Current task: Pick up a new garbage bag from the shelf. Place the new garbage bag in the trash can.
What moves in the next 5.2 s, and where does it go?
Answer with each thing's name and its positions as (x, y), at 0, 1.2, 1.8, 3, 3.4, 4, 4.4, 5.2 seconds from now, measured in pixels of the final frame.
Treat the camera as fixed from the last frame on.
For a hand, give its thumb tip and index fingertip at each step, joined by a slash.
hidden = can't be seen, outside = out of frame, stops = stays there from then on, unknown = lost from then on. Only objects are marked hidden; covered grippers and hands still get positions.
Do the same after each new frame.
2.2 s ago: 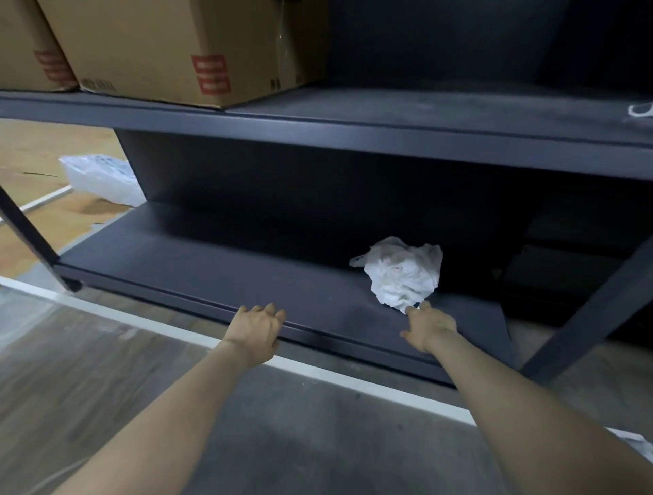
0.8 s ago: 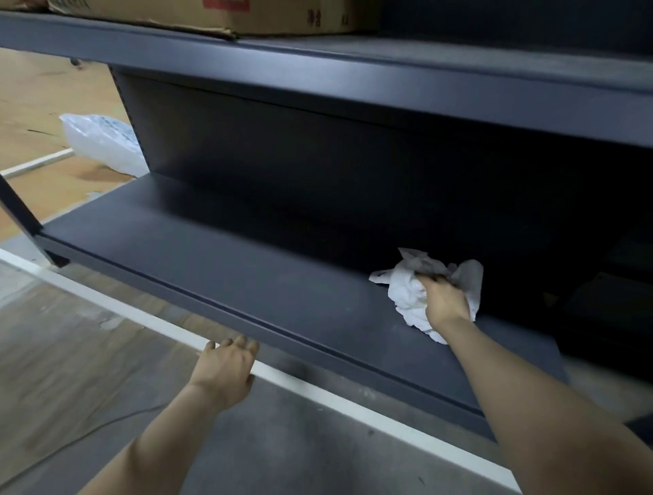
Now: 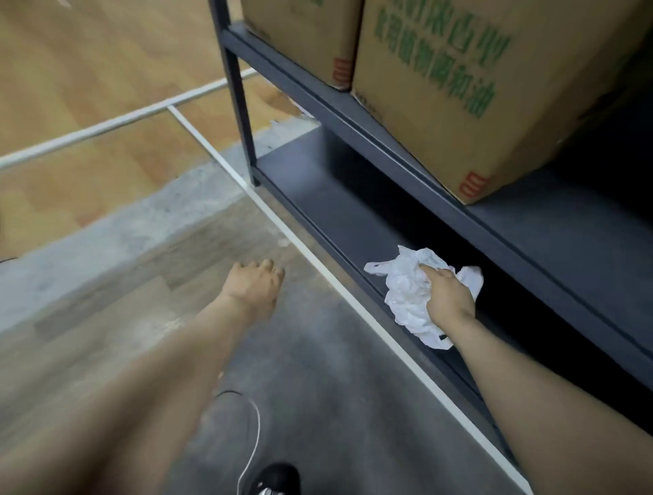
white plastic garbage bag: (422, 295) hidden hidden outside outside outside outside outside

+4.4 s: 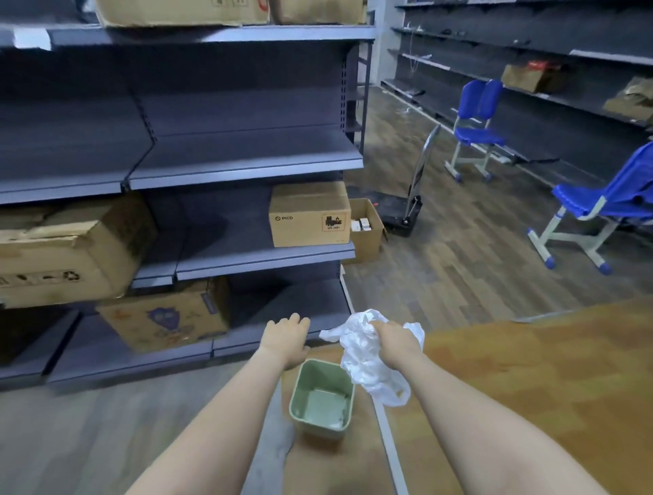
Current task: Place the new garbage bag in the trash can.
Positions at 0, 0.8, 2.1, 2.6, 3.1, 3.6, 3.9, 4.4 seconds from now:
white plastic garbage bag: (371, 353) (322, 354) (318, 354) (301, 354) (316, 322) (324, 331) (317, 317) (313, 349)
left hand: (306, 343)/(301, 324) (292, 340)/(294, 329) (252, 305)/(256, 310) (322, 289)/(313, 298) (294, 345)/(268, 322) (264, 325)/(266, 331) (191, 310)/(198, 306) (287, 316)/(281, 317)
right hand: (386, 342)/(373, 328) (337, 340)/(317, 321) (384, 330)/(379, 313) (319, 305)/(320, 283) (334, 272)/(322, 270) (362, 285)/(348, 287) (430, 308)/(422, 310) (364, 295)/(361, 298)

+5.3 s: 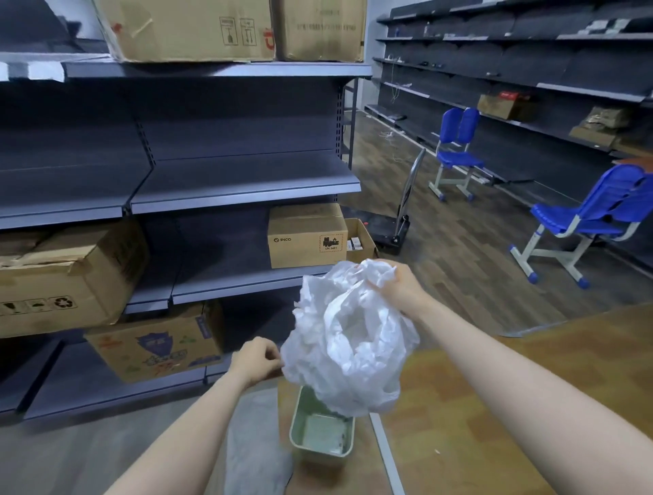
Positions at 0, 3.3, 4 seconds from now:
white plastic garbage bag: (349, 337) (346, 354) (330, 338)
left hand: (288, 365)/(282, 359) (282, 328)/(285, 314) (329, 314)/(323, 289)
right hand: (363, 284)/(362, 281) (383, 334)/(377, 330) (304, 292)/(301, 291)

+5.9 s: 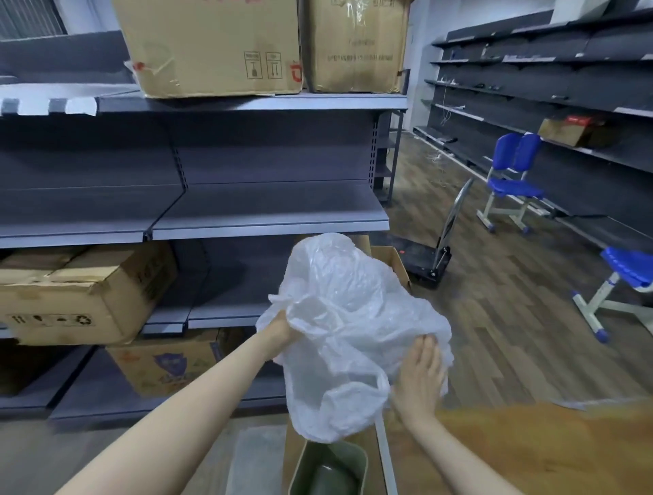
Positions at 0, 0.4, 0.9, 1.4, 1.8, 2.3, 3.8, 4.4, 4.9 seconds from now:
white plastic garbage bag: (349, 332) (329, 365) (326, 360) (315, 395) (316, 446) (316, 468) (329, 486) (324, 493) (323, 494)
left hand: (309, 332)/(309, 318) (318, 371)/(323, 368) (282, 353)/(284, 357) (280, 372)/(285, 351) (303, 422)/(307, 413) (292, 456)/(310, 454) (319, 468)/(333, 459) (316, 482)/(318, 480) (312, 489)/(308, 493)
right hand: (368, 403)/(403, 338) (358, 339)/(332, 282) (379, 350)/(376, 352) (382, 405)/(369, 371) (348, 490)/(349, 467) outside/(340, 484) (340, 484)/(338, 466) (343, 469)/(339, 456) (320, 483)/(329, 463)

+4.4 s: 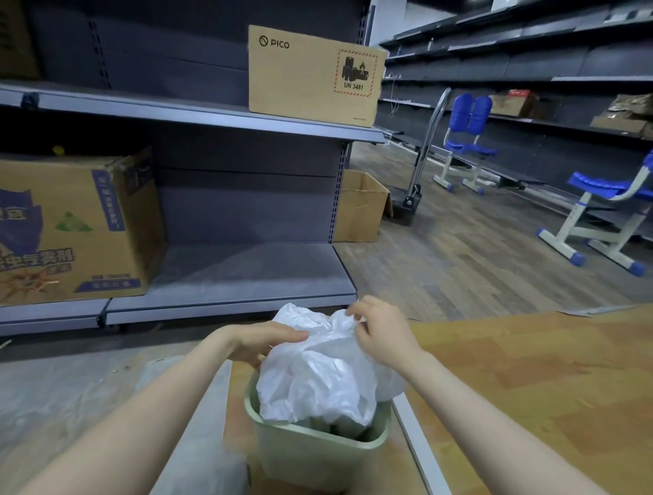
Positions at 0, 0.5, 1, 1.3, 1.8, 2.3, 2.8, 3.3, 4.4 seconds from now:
white plastic garbage bag: (324, 369) (321, 376) (315, 378) (324, 389) (316, 384) (325, 382) (329, 382) (325, 370) (319, 385)
left hand: (312, 342)/(310, 353) (299, 366)/(290, 381) (276, 320)/(290, 311) (301, 350)/(296, 350) (245, 311)/(246, 283) (321, 420)/(306, 389) (291, 437)/(314, 391) (239, 393)/(255, 401) (258, 350)/(249, 336)
right hand: (360, 320)/(348, 312) (317, 350)/(326, 334) (330, 370)/(340, 352) (338, 397)/(347, 398) (364, 422)/(375, 426) (376, 391)/(365, 383) (387, 370)/(418, 375) (442, 393)/(457, 389) (345, 367)/(344, 332)

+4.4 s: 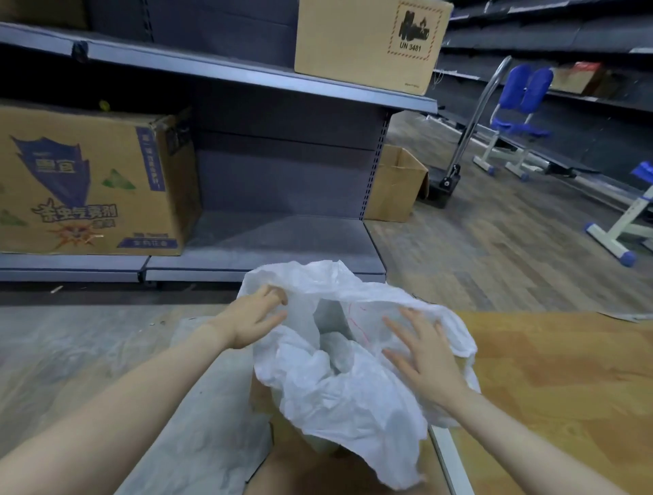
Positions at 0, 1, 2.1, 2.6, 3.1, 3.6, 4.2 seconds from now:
white plastic garbage bag: (352, 362) (350, 358) (355, 373) (378, 371) (370, 381) (355, 401) (345, 380)
left hand: (294, 321)/(283, 306) (291, 358)/(295, 285) (325, 331)/(306, 302) (309, 432)/(312, 374) (278, 316)/(265, 327) (309, 367)/(302, 334) (292, 412)/(271, 391)
right hand: (382, 348)/(380, 313) (368, 350)/(379, 310) (431, 423)/(400, 384) (358, 394)/(349, 400) (370, 348)/(371, 370) (365, 418)/(360, 381) (414, 421)/(421, 405)

